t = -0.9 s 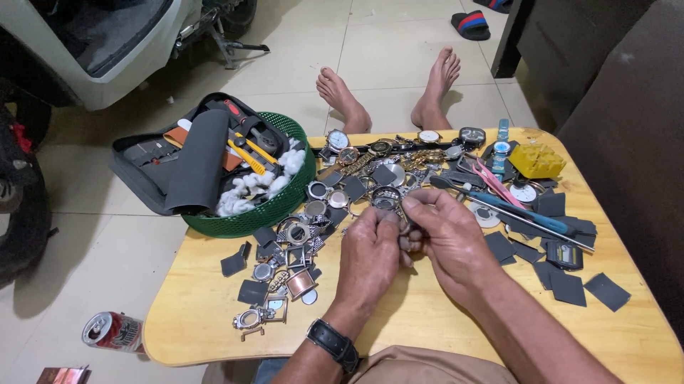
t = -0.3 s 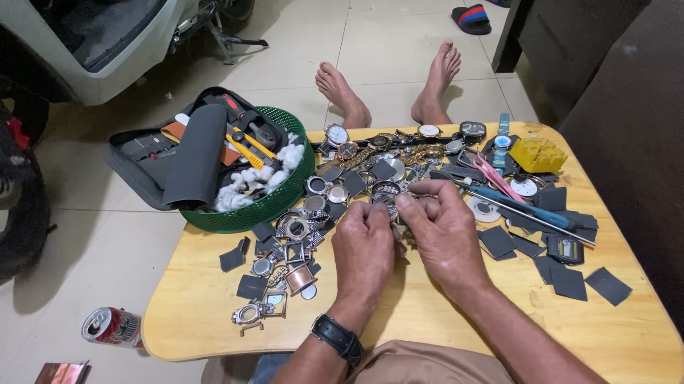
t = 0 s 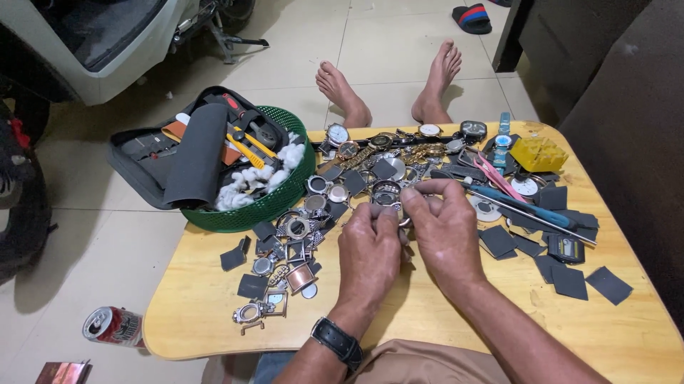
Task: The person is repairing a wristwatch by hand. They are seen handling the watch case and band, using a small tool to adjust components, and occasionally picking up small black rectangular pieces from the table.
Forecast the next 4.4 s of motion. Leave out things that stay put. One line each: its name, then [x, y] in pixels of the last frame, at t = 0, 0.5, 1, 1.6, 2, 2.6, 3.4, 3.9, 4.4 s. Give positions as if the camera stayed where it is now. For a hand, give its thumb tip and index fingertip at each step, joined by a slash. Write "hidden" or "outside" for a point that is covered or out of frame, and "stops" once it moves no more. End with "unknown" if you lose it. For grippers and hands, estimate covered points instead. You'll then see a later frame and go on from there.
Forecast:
left hand: [386, 214]/[398, 218] [382, 212]/[393, 213] [377, 211]/[385, 211] [390, 214]/[397, 214] [381, 211]/[393, 208] [383, 211]/[396, 212] [383, 210]/[392, 201] [395, 216]/[405, 219] [394, 217]/[396, 224]
right hand: [408, 194]/[417, 184] [402, 201]/[410, 192] [398, 204]/[406, 188] [406, 197]/[398, 194] [403, 192]/[404, 187] [405, 204]/[409, 191] [405, 191]/[404, 187] [406, 190]/[408, 187] [405, 196]/[408, 187]

